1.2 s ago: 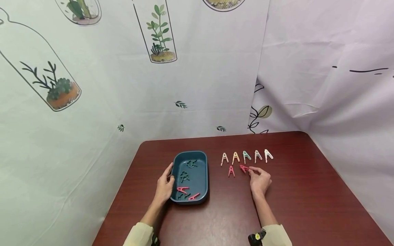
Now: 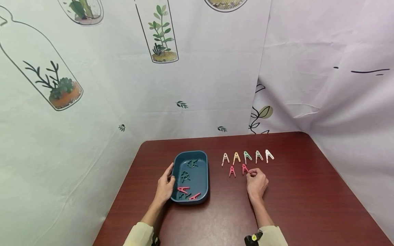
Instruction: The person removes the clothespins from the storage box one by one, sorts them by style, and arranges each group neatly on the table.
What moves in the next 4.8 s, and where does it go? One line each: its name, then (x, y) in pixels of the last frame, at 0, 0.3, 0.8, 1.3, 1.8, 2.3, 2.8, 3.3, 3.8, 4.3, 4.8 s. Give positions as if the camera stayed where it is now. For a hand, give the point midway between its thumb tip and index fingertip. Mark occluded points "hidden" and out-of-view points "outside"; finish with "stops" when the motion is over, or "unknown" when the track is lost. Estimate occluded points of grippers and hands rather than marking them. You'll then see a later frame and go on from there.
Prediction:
right hand: (248, 175) (247, 176) (248, 177) (248, 177) (248, 177) (249, 174) (242, 152) (198, 152) (182, 167) (179, 180) (179, 189)

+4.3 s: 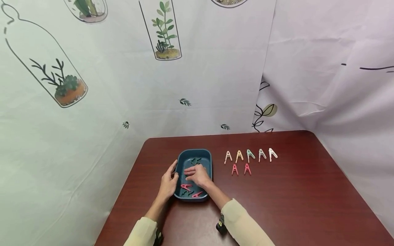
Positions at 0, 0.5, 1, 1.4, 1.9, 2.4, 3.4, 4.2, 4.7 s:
red clothespin: (186, 187) (186, 187) (186, 186) (185, 185) (186, 175) (188, 166) (236, 153) (261, 163) (260, 166)
right hand: (181, 177) (181, 186) (182, 186) (182, 183) (185, 172) (187, 163) (240, 151) (267, 163) (266, 169)

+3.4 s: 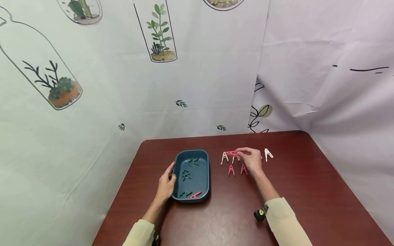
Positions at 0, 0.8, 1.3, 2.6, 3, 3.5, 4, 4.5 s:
red clothespin: (232, 154) (257, 163) (256, 166) stops
right hand: (236, 152) (263, 163) (262, 169) (263, 172) (268, 162) (222, 147) (190, 160) (185, 185)

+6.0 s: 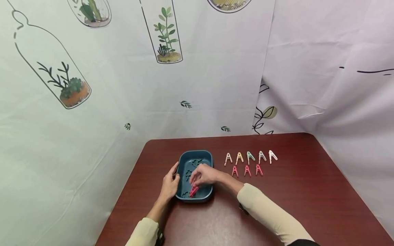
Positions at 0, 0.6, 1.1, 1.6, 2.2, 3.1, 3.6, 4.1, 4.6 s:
red clothespin: (194, 191) (193, 183) (208, 168) (237, 154) (267, 159) (270, 166) stops
right hand: (189, 187) (189, 178) (205, 164) (239, 152) (272, 158) (275, 169) (274, 172) (274, 173) (277, 172)

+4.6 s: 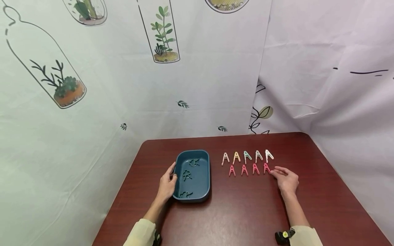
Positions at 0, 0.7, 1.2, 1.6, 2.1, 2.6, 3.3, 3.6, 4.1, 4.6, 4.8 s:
dark green round clip: (187, 176) (187, 176) (187, 176) (187, 176) (187, 176) (187, 176) (185, 176) (183, 178) (182, 173) (187, 167) (189, 165)
right hand: (273, 171) (269, 140) (216, 137) (194, 151) (189, 166) (185, 172) (185, 176) (184, 176) (183, 173) (187, 164) (189, 160)

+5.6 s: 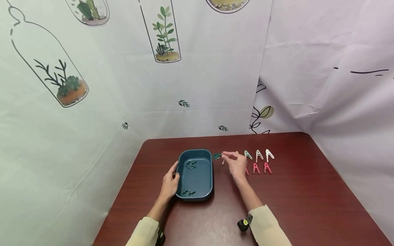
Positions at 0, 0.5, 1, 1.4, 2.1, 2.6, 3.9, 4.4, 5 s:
dark green round clip: (217, 156) (232, 168) (237, 178) (238, 181) stops
right hand: (220, 155) (237, 170) (242, 180) (242, 184) (242, 189) (248, 183) (214, 140) (194, 146) (191, 155)

